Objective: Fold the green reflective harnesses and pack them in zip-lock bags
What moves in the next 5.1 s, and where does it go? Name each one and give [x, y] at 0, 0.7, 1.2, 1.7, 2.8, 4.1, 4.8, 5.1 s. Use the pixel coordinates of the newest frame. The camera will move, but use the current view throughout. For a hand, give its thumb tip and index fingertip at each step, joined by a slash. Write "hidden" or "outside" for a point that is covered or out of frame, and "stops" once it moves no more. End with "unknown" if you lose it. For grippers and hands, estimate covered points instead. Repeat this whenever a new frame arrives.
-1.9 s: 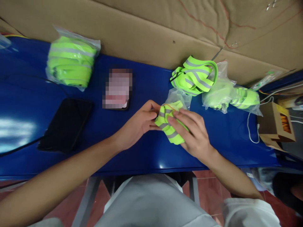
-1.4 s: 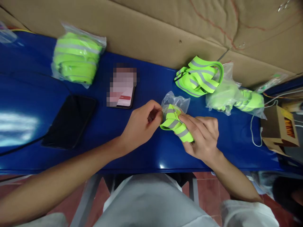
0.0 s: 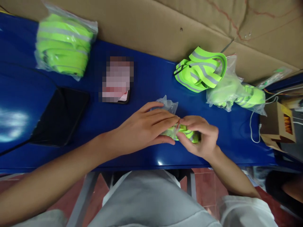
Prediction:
green reflective harness: [180, 132] [169, 130] [174, 128] [176, 127] [159, 125] [171, 141] [152, 152] [150, 152]
clear zip-lock bag: [167, 112] [155, 110] [155, 109] [159, 109] [147, 121] [172, 134] [154, 144] [152, 145]
left hand: [175, 143]/[181, 124] [176, 138]/[181, 120] [175, 138]/[183, 121] [173, 133]/[184, 117] [178, 170]/[189, 154] [172, 121]/[173, 114] [166, 123]/[167, 125] [165, 123]/[165, 126]
right hand: [177, 134]/[179, 129] [176, 136]/[172, 131] [178, 135]/[180, 126] [181, 130]/[182, 123] unknown

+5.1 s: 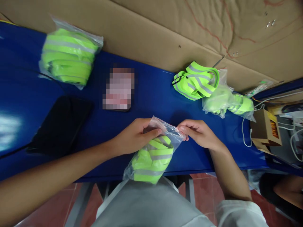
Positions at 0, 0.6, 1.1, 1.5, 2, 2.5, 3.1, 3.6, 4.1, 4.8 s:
green reflective harness: [152, 160] [151, 159] [150, 153] [150, 151] [153, 156] [152, 157] [155, 161] [157, 165] [156, 169] [155, 172]
clear zip-lock bag: [154, 152] [153, 152] [153, 146] [152, 144] [154, 148] [154, 149] [156, 154] [157, 159] [158, 162] [157, 165]
left hand: [167, 131]/[166, 134] [166, 126]/[164, 132] [163, 117]/[164, 123] [161, 116]/[162, 121] [163, 119]/[162, 126] [164, 121]/[162, 129] [166, 127]/[166, 131] [170, 133]/[170, 135] [175, 146]/[169, 142] [179, 158]/[170, 148]
right hand: [179, 130]/[177, 133] [179, 136]/[180, 138] [179, 129]/[179, 131] [179, 129]/[180, 130] [178, 133]/[181, 134] [176, 134]/[179, 135] [173, 135]/[176, 137] [172, 139]/[174, 139] [170, 138]/[173, 139] [169, 140]/[171, 141]

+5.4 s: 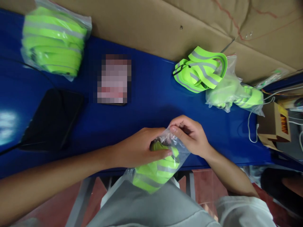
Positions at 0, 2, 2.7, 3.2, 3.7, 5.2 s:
green reflective harness: [155, 168] outside outside stops
clear zip-lock bag: [157, 162] outside outside stops
green reflective harness with black buckles: [200, 70] [200, 70] [200, 70] [177, 96] [168, 120] [165, 136]
left hand: [175, 151]/[172, 142] [163, 131]/[159, 139] [166, 124]/[164, 133] [153, 99]/[152, 96] [155, 119]/[152, 99] [159, 123]/[158, 104]
right hand: [171, 129]/[171, 129] outside/[21, 21] [211, 92]/[238, 68] [171, 118]/[165, 116] [190, 143]/[191, 119] [179, 123]/[179, 126]

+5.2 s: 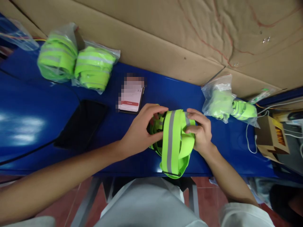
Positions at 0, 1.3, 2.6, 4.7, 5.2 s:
green reflective harness with black buckles: [173, 140] [180, 129] [175, 130] hidden hidden
left hand: [168, 129]/[168, 114] [167, 126]/[167, 122] [160, 130]/[164, 126] unknown
right hand: [184, 130]/[184, 132] [205, 136]/[227, 109] [168, 138]/[168, 116] unknown

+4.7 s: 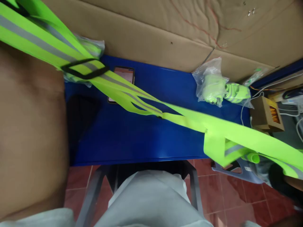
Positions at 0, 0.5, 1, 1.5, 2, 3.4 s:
green reflective harness with black buckles: hidden hidden [192, 124] [184, 122] [186, 124] [192, 124]

